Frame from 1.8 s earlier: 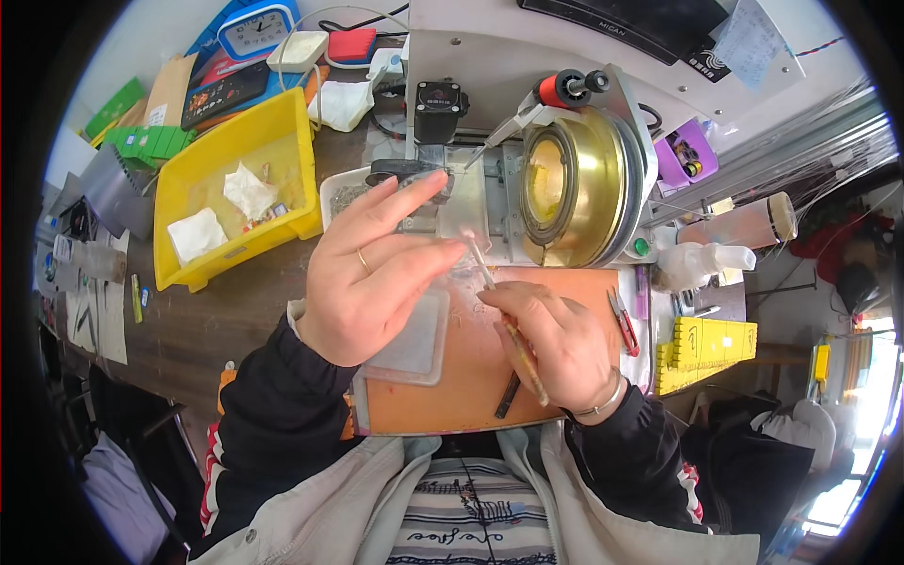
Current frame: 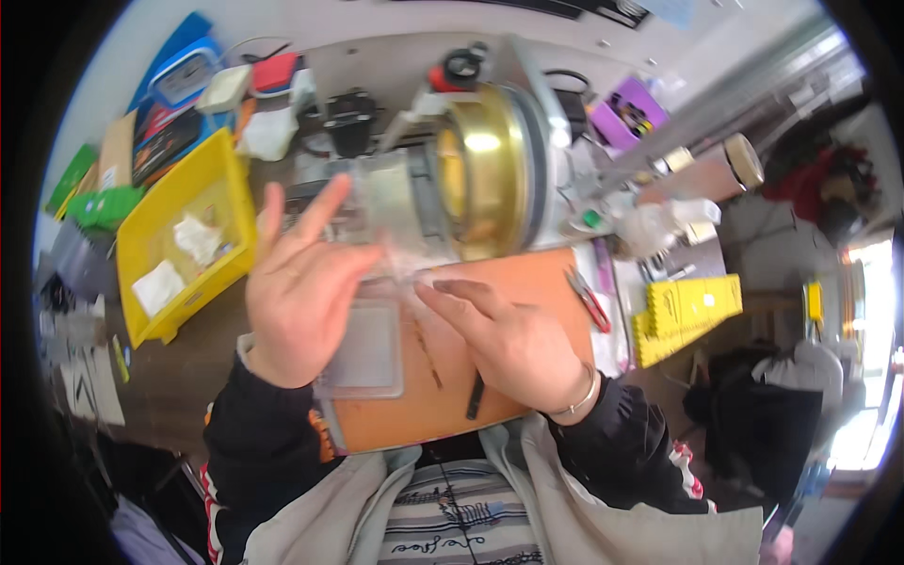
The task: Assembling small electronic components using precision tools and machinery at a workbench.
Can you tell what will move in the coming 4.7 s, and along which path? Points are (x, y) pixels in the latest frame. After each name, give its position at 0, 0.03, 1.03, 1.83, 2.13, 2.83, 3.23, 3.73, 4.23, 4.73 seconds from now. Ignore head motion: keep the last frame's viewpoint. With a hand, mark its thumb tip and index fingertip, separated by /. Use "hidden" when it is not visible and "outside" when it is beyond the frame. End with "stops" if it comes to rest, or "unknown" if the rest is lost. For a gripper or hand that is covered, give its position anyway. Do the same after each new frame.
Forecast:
left hand: (360, 260)/(380, 255) (358, 259)/(377, 255) (376, 273)/(394, 265) (383, 272)/(398, 265) (383, 272)/(397, 262) (386, 276)/(400, 264) stops
right hand: (492, 328)/(460, 294) (506, 322)/(476, 287) (567, 347)/(565, 327) (566, 339)/(560, 333) (565, 342)/(561, 334) (567, 341)/(563, 336) (568, 348)/(566, 339) (573, 340)/(564, 336) stops

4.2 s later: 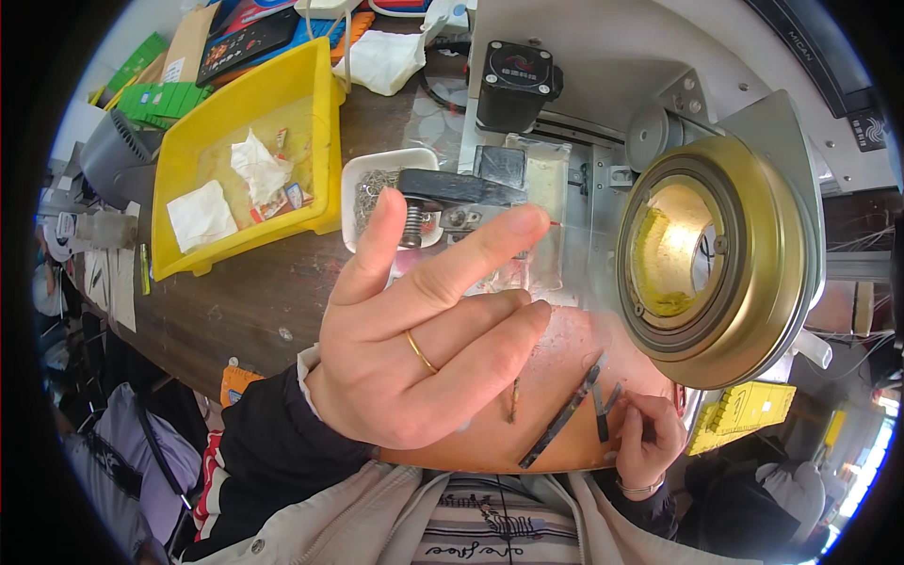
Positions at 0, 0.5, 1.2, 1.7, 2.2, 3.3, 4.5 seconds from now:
long black craft knife: (564, 412) (564, 412) (564, 412) (562, 413) (637, 456) outside (702, 389)
left hand: (493, 323)/(516, 318) (497, 323)/(519, 314) (475, 294)/(508, 293) (484, 280)/(513, 289) (481, 288)/(510, 291) (490, 303)/(515, 308) (494, 371)/(532, 336)
right hand: (637, 406)/(632, 401) (640, 407)/(635, 401) (631, 399)/(644, 379) (550, 420)/(569, 402) (643, 444)/(634, 417) (724, 562)/(756, 497) (640, 311)/(654, 302)

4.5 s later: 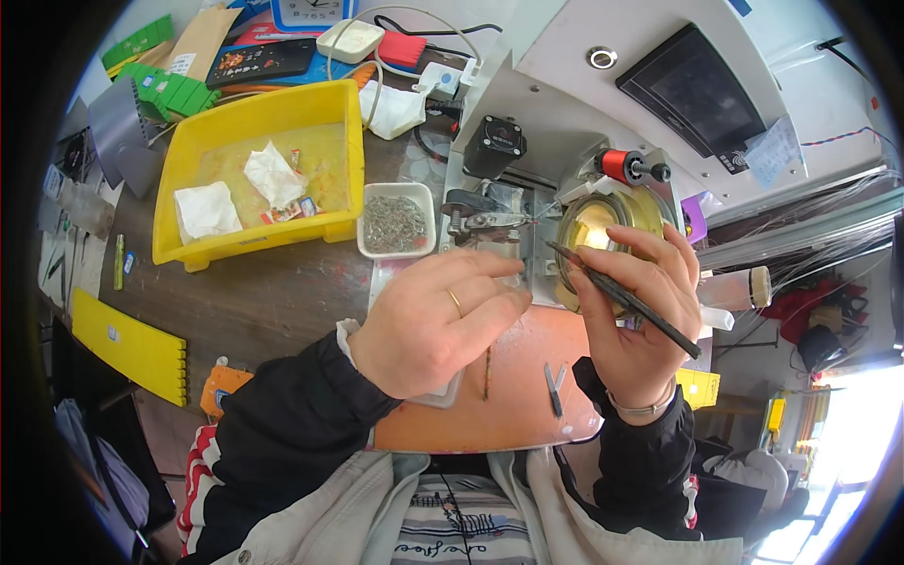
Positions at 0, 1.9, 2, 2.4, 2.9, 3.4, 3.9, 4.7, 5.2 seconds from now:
long black craft knife: (624, 298) (517, 381) stops
red-handled thread snips: (609, 360) (609, 360) (608, 356) (636, 354) (739, 398) (551, 381) (535, 289) (523, 280) (531, 310)
left hand: (492, 326)/(517, 296) (260, 67)/(260, 60) (273, 64)/(279, 55) (450, 127)/(496, 116) (469, 215)/(482, 194) (471, 206)/(467, 191) (511, 205)/(501, 198) (516, 210)/(505, 212) (415, 120)/(400, 124)
right hand: (580, 272)/(589, 257) (621, 373)/(629, 362) (617, 367)/(626, 356) (643, 375)/(644, 344) (705, 404)/(761, 346) (568, 374)/(511, 407) (557, 265)/(524, 309) (542, 258)/(519, 301) (550, 286)/(516, 326)

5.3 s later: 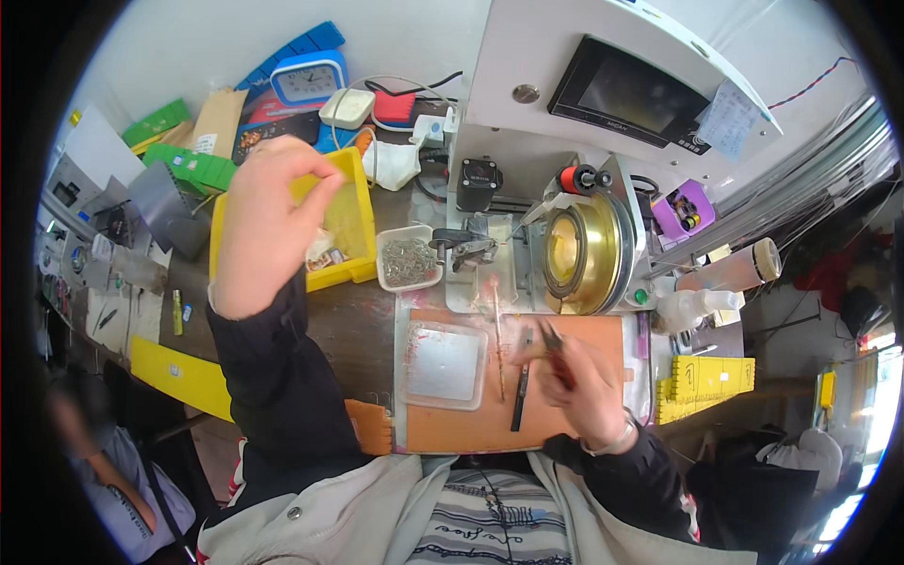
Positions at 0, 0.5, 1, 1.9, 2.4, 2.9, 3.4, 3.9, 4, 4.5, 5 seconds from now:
red-handled thread snips: (558, 357) (629, 365) stops
white tissue: (393, 164) (393, 164) (410, 139) (573, 447) outside (598, 559) (591, 550) (605, 547) (612, 554) (615, 553) (609, 561)
left hand: (324, 171)/(316, 169) (342, 215)/(342, 185) (406, 182)/(401, 176) (490, 490)/(503, 368) outside outside outside outside outside outside outside
right hand: (564, 339)/(521, 356) (628, 367)/(636, 337) (631, 383)/(640, 358) (622, 434)/(640, 399) outside outside outside outside outside outside outside

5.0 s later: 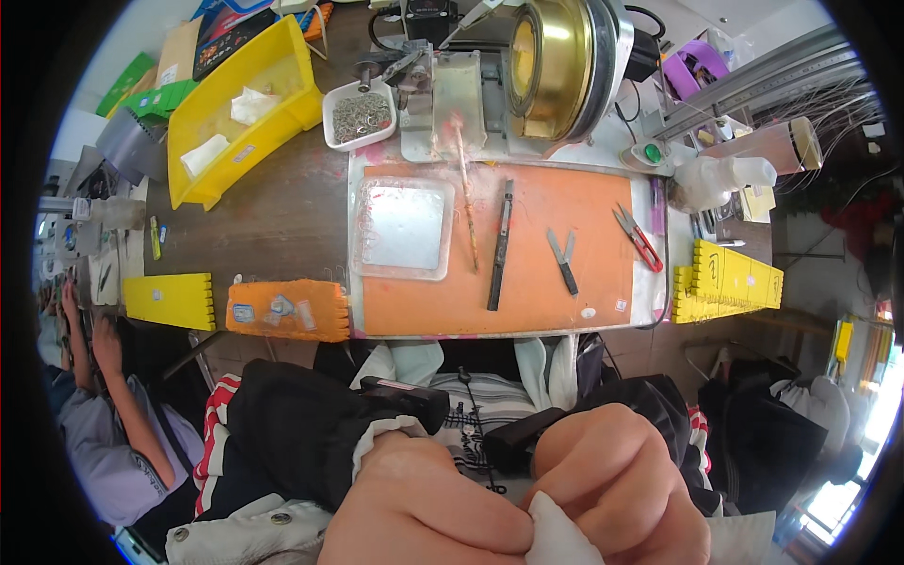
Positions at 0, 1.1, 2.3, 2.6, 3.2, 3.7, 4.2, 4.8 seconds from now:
white tissue: (559, 534) (502, 249) (200, 117) (229, 110) stops
left hand: outside (392, 316)/(418, 231) (192, 156)/(190, 132) (244, 169)/(239, 145) (229, 188)/(229, 172) (228, 179)/(225, 152) (413, 80)/(410, 46) (404, 56)/(400, 43)
right hand: (612, 536)/(605, 534) (595, 291)/(576, 230) (535, 315)/(531, 241) (489, 371)/(452, 331) outside (595, 291)/(573, 253) (508, 324)/(483, 276) (472, 270)/(454, 237)

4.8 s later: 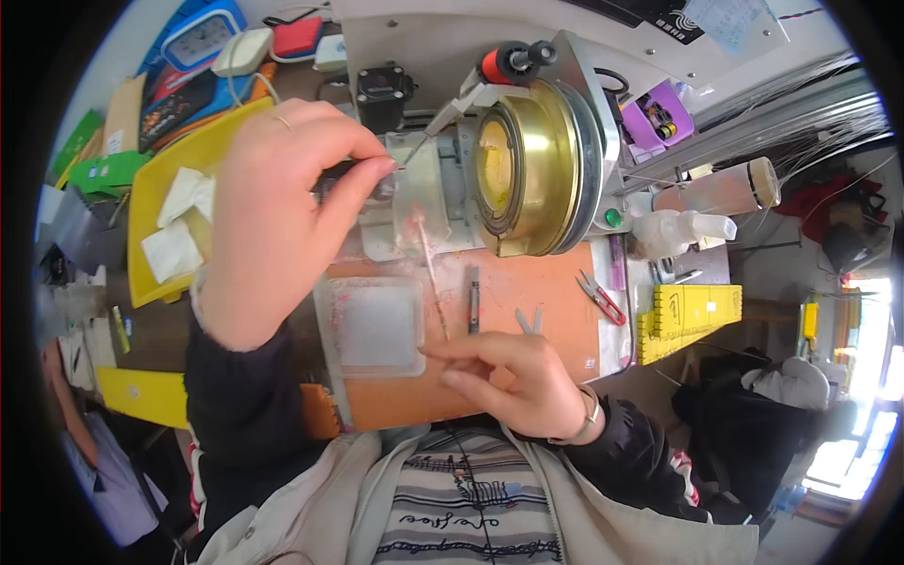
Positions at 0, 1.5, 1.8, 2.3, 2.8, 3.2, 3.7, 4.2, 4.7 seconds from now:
tiny metal hook wrapped in red thread: hidden hidden hidden hidden (413, 290) (411, 270) (426, 290) (418, 273) (443, 282)
left hand: (365, 169)/(360, 155) (346, 24)/(402, 31) (540, 48)/(529, 63) (573, 45)/(538, 61) (395, 319)/(400, 281) (392, 273)/(392, 259) (401, 288)/(404, 289) (388, 276)/(387, 275) (414, 293)/(415, 282)
right hand: (455, 376)/(433, 346) (421, 169)/(415, 179) (411, 175)/(408, 184) (417, 212)/(416, 224) (428, 277)/(434, 280) (416, 261)/(421, 256) (667, 299)/(685, 277) (694, 229)/(699, 215) (775, 343)/(746, 336)

